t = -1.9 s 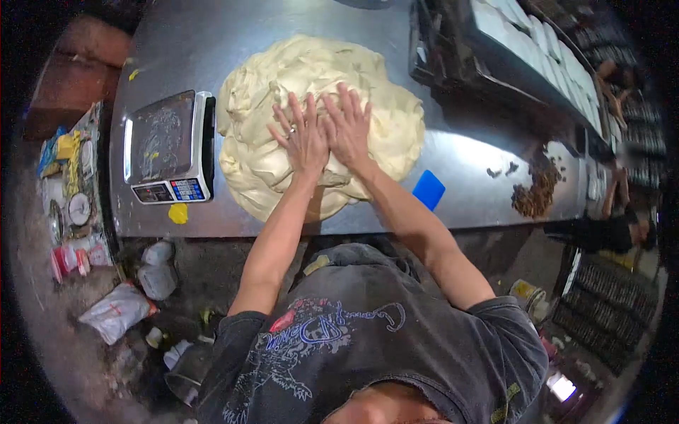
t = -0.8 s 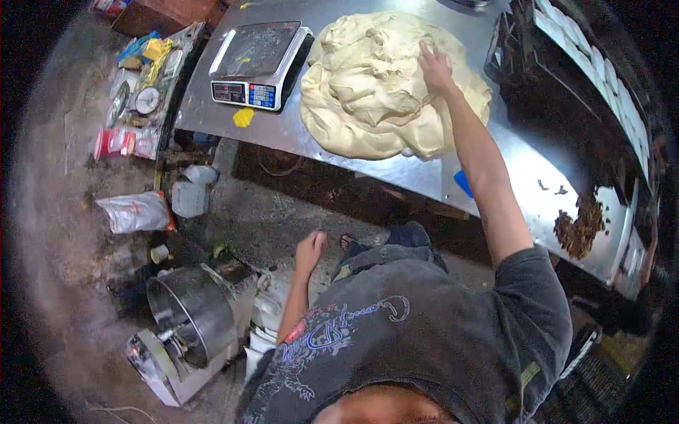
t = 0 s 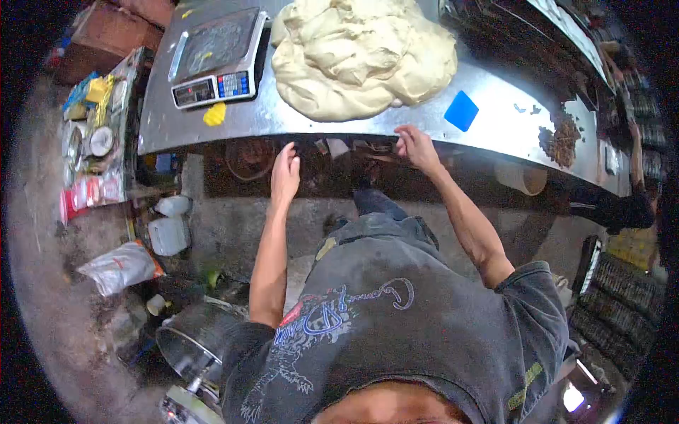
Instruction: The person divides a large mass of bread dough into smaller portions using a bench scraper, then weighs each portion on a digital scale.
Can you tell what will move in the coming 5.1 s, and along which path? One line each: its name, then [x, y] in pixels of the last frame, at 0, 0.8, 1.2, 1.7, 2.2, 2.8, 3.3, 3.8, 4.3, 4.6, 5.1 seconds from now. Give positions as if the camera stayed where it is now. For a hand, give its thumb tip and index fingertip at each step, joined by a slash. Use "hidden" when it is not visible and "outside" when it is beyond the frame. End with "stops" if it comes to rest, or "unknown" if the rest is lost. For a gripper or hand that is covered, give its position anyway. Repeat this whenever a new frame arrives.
large mass of bread dough: [363, 55] [358, 43] [344, 50] [353, 16] [364, 17] [361, 34] [352, 37] stops
left hand: [294, 158]/[290, 144] [300, 111]/[306, 89] [289, 100]/[304, 93] outside [375, 35]/[371, 12] [379, 33]/[376, 11] [309, 29]/[306, 1] [150, 115]/[152, 112] [172, 94]/[178, 96] [177, 100]/[184, 102] [168, 68]/[173, 70]
right hand: [403, 134]/[397, 133] [335, 111]/[325, 96] [342, 119]/[331, 108] outside [377, 11]/[390, 0] outside [377, 19]/[388, 11] [203, 141]/[198, 120] [184, 118]/[179, 102] [189, 84]/[193, 69] [205, 74]/[208, 66]

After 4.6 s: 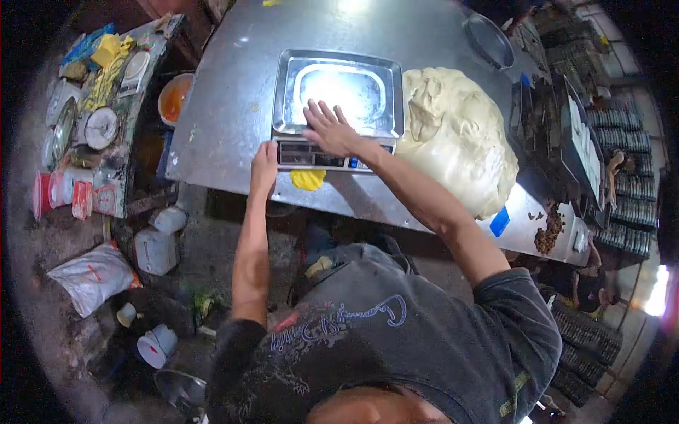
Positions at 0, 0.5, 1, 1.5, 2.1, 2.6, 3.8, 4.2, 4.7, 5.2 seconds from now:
large mass of bread dough: [458, 138] [458, 138] [458, 138] [458, 138] [458, 138] [458, 138] [470, 149] [459, 143] stops
left hand: [273, 143]/[273, 144] [276, 92]/[268, 92] [282, 91]/[275, 87] [281, 90]/[277, 91] [282, 80]/[275, 79] [279, 82]/[269, 79] [519, 197]/[514, 175] [489, 150]/[487, 128] [492, 131]/[495, 114] [493, 137]/[493, 117]
right hand: [306, 135]/[307, 110] [327, 129]/[323, 112] [343, 96]/[351, 74] [342, 106]/[335, 86] [344, 109]/[332, 92] [291, 131]/[294, 104] [517, 147]/[514, 135] [488, 128]/[496, 118] [503, 97]/[502, 94] [490, 165]/[501, 153]

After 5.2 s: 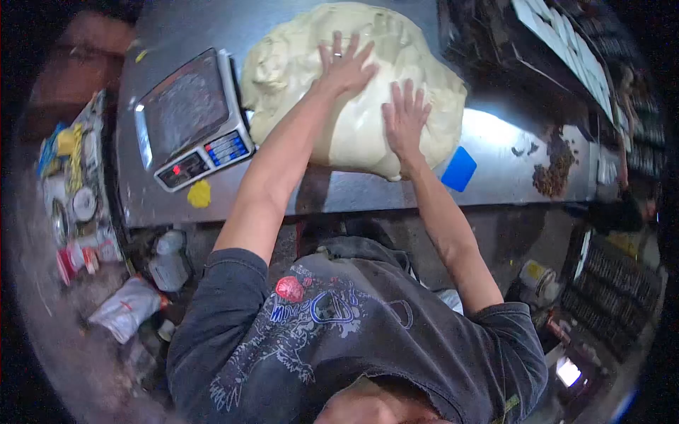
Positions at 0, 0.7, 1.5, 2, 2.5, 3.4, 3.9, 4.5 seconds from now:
large mass of bread dough: [355, 90] [340, 93] [337, 93] [361, 120] stops
left hand: [379, 66]/[373, 41] [208, 260]/[209, 254] [245, 206]/[242, 189] [272, 214]/[258, 185] [274, 235]/[278, 230] [273, 313]/[271, 306] [281, 344]/[285, 335] [297, 399]/[296, 394]
right hand: [386, 106]/[397, 84] [379, 108]/[388, 85] [338, 143]/[354, 122] [343, 262]/[352, 248] [316, 368]/[315, 366] outside outside outside

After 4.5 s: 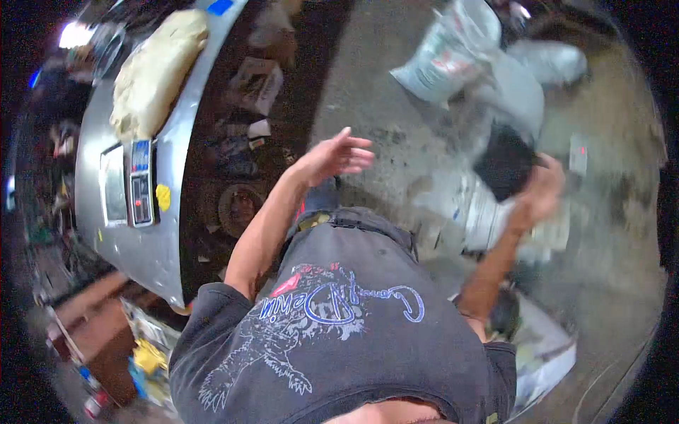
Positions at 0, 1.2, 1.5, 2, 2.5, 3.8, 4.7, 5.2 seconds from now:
large mass of bread dough: [157, 74] [157, 74] [157, 74] [157, 74] [157, 74] outside outside outside
digital scale: [128, 183] [128, 183] [128, 183] [175, 98] [165, 127] [138, 127] stops
metal bench scraper: [505, 161] outside [158, 0] [157, 49] [147, 83] [181, 37] outside [222, 26]
large dough portion: hidden hidden hidden hidden hidden hidden [250, 37] [221, 56]
left hand: [347, 127]/[369, 146] [180, 68]/[184, 60] [137, 173]/[139, 171] [135, 170]/[143, 163] [137, 189]/[146, 181] [196, 28]/[187, 41] [243, 22]/[227, 18] [194, 51]/[191, 50]
right hand: [543, 170]/[540, 156] outside outside/[150, 8] [149, 32]/[149, 48] [140, 65]/[142, 78] [180, 31]/[175, 28] outside [221, 24]/[226, 11]

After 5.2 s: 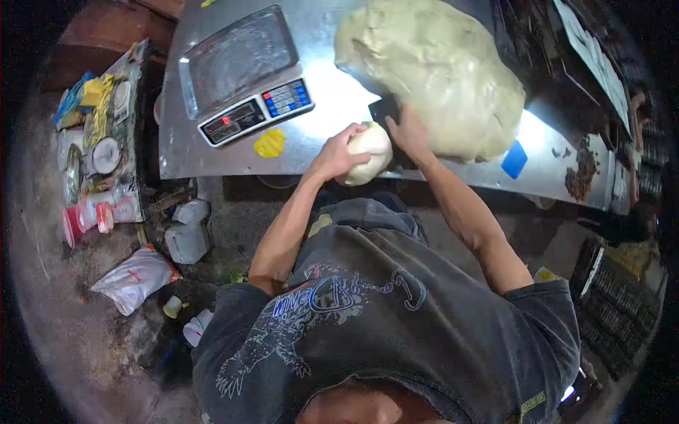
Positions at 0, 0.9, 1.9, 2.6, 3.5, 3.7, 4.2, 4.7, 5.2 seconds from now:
metal bench scraper: [386, 119] [444, 138] [397, 141] [433, 136] [489, 174] [484, 158] [464, 144] [425, 144] [399, 131]
large dough portion: [366, 154] [231, 64] stops
small dough piece: hidden hidden [373, 164] [255, 74] hidden hidden hidden hidden hidden
small dough piece: hidden hidden hidden hidden hidden hidden hidden [398, 128] [351, 101]
left hand: [365, 154]/[359, 129] [312, 118]/[317, 117] [367, 158]/[363, 157] [272, 72]/[247, 61] [428, 154]/[424, 134] [416, 172]/[410, 159] [399, 135]/[391, 120] [400, 137]/[396, 124] [346, 96]/[341, 88]
right hand: [388, 120]/[401, 109] [455, 126]/[447, 125] [392, 131]/[400, 116] [444, 122]/[443, 118] [501, 166]/[497, 160] [495, 147]/[491, 142] [476, 132]/[475, 127] [428, 133]/[444, 121] [399, 117]/[412, 109]

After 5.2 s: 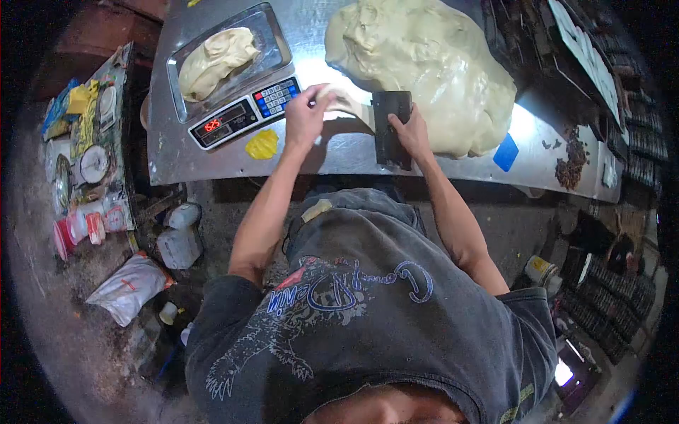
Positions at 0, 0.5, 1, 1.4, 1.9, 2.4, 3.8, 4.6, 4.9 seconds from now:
large mass of bread dough: [424, 74] [424, 74] [424, 74] [424, 74] [424, 74] [424, 74] [418, 83] [401, 75] [401, 75]
metal bench scraper: [393, 128] [364, 128] [425, 131] [477, 170] [497, 179] [487, 175] [445, 144] [412, 133] [425, 145]
small dough piece: [342, 101] [327, 107] [230, 55] hidden hidden hidden hidden hidden hidden
small dough piece: hidden hidden hidden hidden hidden hidden [406, 147] [259, 110] hidden
left hand: [336, 96]/[330, 87] [322, 89]/[316, 80] [234, 75]/[218, 69] [422, 147]/[419, 140] [436, 148]/[433, 135] [425, 143]/[425, 132] [405, 148]/[401, 143] [240, 104]/[247, 99] [218, 49]/[198, 40]
right hand: [392, 114]/[406, 104] [363, 117]/[376, 107] [435, 117]/[437, 111] [488, 162]/[490, 158] [508, 172]/[508, 170] [498, 168]/[497, 165] [448, 136]/[456, 126] [422, 118]/[428, 112] [437, 133]/[444, 129]

